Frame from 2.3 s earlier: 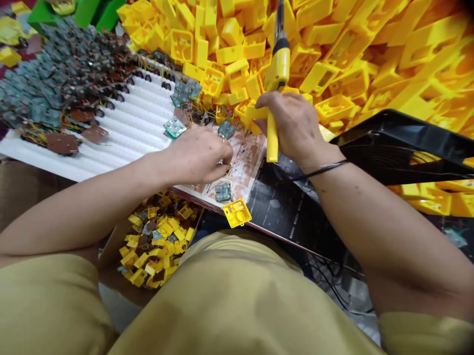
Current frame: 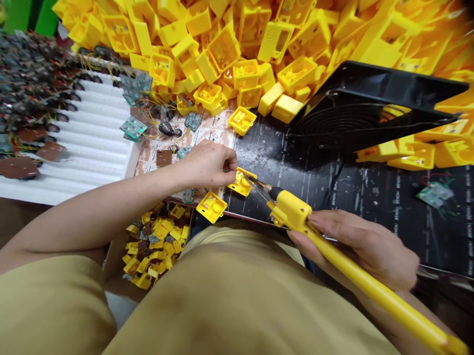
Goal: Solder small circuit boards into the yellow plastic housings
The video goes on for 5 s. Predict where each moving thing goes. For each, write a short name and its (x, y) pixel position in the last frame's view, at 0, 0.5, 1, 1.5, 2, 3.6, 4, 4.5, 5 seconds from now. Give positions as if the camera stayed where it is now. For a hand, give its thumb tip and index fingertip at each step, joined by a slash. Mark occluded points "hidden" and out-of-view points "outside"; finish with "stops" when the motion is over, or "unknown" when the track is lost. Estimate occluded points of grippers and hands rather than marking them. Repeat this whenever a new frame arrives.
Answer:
yellow soldering gun: (293, 211) (305, 207) (295, 209) (303, 205) (306, 207) hidden (250, 96) (270, 121) (265, 127)
yellow plastic housing: (242, 181) (242, 183) (243, 182) (242, 182) (241, 182) (244, 182) (232, 197) stops
yellow plastic housing: (241, 120) (241, 120) (241, 120) (241, 120) (241, 120) (241, 120) (237, 128) (250, 153) (244, 159)
small wired circuit board: (184, 153) (184, 153) (184, 153) (184, 153) (184, 153) (184, 153) (199, 161) (216, 170) (190, 156)
left hand: (229, 173)/(229, 174) (229, 175)/(230, 176) (229, 174)/(229, 175) (228, 174)/(228, 176) (230, 168)/(233, 169) (227, 180)/(226, 182) (219, 173)/(226, 176) (211, 166)/(213, 164) (183, 161)/(194, 158)
right hand: (290, 233)/(295, 220) (305, 228)/(307, 225) (299, 228)/(303, 230) (319, 225)/(318, 223) (314, 232)/(325, 224) unknown

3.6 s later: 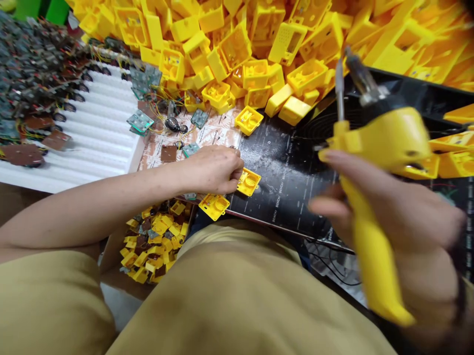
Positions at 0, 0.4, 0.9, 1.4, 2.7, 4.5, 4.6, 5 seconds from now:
yellow soldering gun: hidden (260, 95) (278, 122) (273, 127) (310, 172) hidden hidden (290, 209)
yellow plastic housing: (248, 181) (235, 195) stops
yellow plastic housing: (249, 120) (244, 127) (256, 152) (250, 159) (246, 171) stops
small wired circuit board: (190, 150) (204, 158) (220, 168) (195, 152) (211, 184) stops
left hand: (231, 179)/(229, 181) (224, 170)/(230, 174) (216, 163)/(218, 162) (189, 157)/(199, 154) (209, 153)/(211, 155) (233, 170)/(232, 174) stops

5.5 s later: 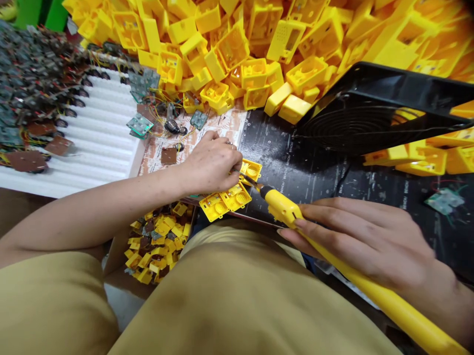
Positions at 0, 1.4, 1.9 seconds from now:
yellow soldering gun: (284, 209) (311, 193) (291, 194)
left hand: (234, 172)/(229, 174) (236, 163)/(235, 166) (235, 164)/(235, 167)
right hand: (290, 229)/(298, 227) (314, 208)/(332, 197) (294, 210)/(304, 215)

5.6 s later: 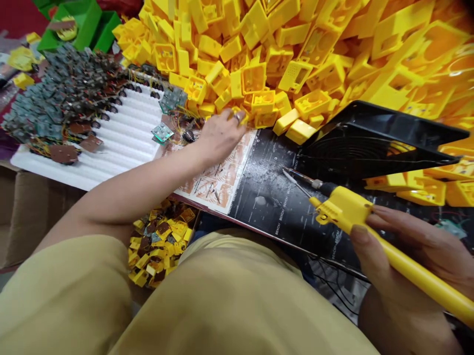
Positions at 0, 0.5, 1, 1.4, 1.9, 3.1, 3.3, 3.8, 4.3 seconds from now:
yellow soldering gun: hidden (341, 191) (313, 182) (295, 176) (294, 181) (292, 178) (294, 179) (309, 175) (285, 163)
yellow plastic housing: hidden (262, 196) (273, 199) (270, 200) (268, 201) (279, 205) (279, 206) (284, 204) (285, 200)
yellow plastic housing: hidden hidden (245, 187) (242, 187) (243, 197) (266, 199) (267, 200) (268, 197) (266, 195)
small wired circuit board: hidden hidden (221, 146) (221, 146) (221, 146) (221, 146) (221, 146) (240, 174) hidden
left hand: (234, 133)/(241, 133) (241, 142)/(247, 130) (255, 165)/(253, 170) (246, 201)/(248, 173) (241, 208)/(251, 180) (244, 203)/(251, 175) (245, 196)/(244, 167) (217, 175)/(216, 176) (228, 178)/(227, 157)

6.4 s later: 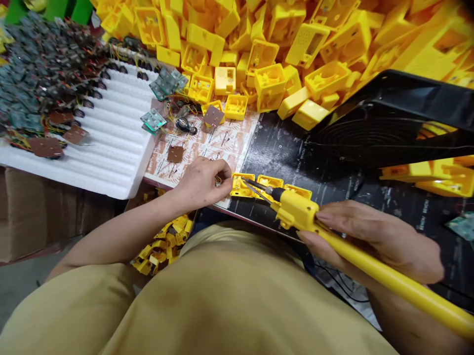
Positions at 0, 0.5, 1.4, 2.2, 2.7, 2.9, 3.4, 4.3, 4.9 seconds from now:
yellow soldering gun: (298, 211) (285, 208) (300, 204) (296, 208) (309, 206) (312, 204) (318, 203) (299, 226) (295, 224)
left hand: (227, 179)/(226, 182) (228, 180)/(227, 182) (228, 181)/(227, 184) (227, 181)/(227, 184) (228, 182)/(229, 183) (228, 182)/(228, 184) (228, 181)/(228, 183) (229, 190)/(228, 192) (230, 191)/(226, 192)
right hand: (298, 231)/(312, 227) (293, 229)/(305, 227) (315, 223)/(326, 217) (305, 228)/(310, 224) (306, 230)/(314, 224) (307, 238)/(307, 223) (322, 213)/(352, 189) (306, 251)/(313, 242) (305, 248)/(313, 242)

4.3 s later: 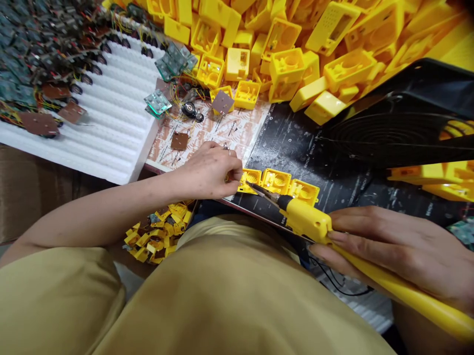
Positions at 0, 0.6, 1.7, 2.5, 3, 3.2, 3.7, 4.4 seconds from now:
yellow soldering gun: (308, 220) (303, 218) (299, 206) (323, 182) (338, 167) (272, 152) (317, 155) (320, 162)
yellow plastic housing: (304, 192) (304, 192) (304, 192) (304, 192) (304, 192) (304, 192) (294, 195) hidden
yellow plastic housing: (276, 182) (276, 182) (276, 182) (276, 182) (276, 182) (276, 183) (274, 186) (293, 200)
yellow plastic housing: (250, 181) (250, 182) (249, 182) (249, 180) (249, 182) (246, 181) (236, 187) (236, 187)
small wired circuit board: (180, 141) (180, 141) (180, 141) (180, 141) (180, 141) (180, 141) (180, 141) (190, 140)
left hand: (234, 181)/(232, 184) (235, 182)/(230, 183) (238, 175)/(233, 173) (234, 173)/(231, 175) (234, 179)/(232, 181) (234, 176)/(233, 179) (233, 186)/(230, 178) (193, 133)/(193, 137)
right hand: (314, 245)/(322, 237) (312, 242)/(323, 236) (307, 230)/(319, 227) unknown

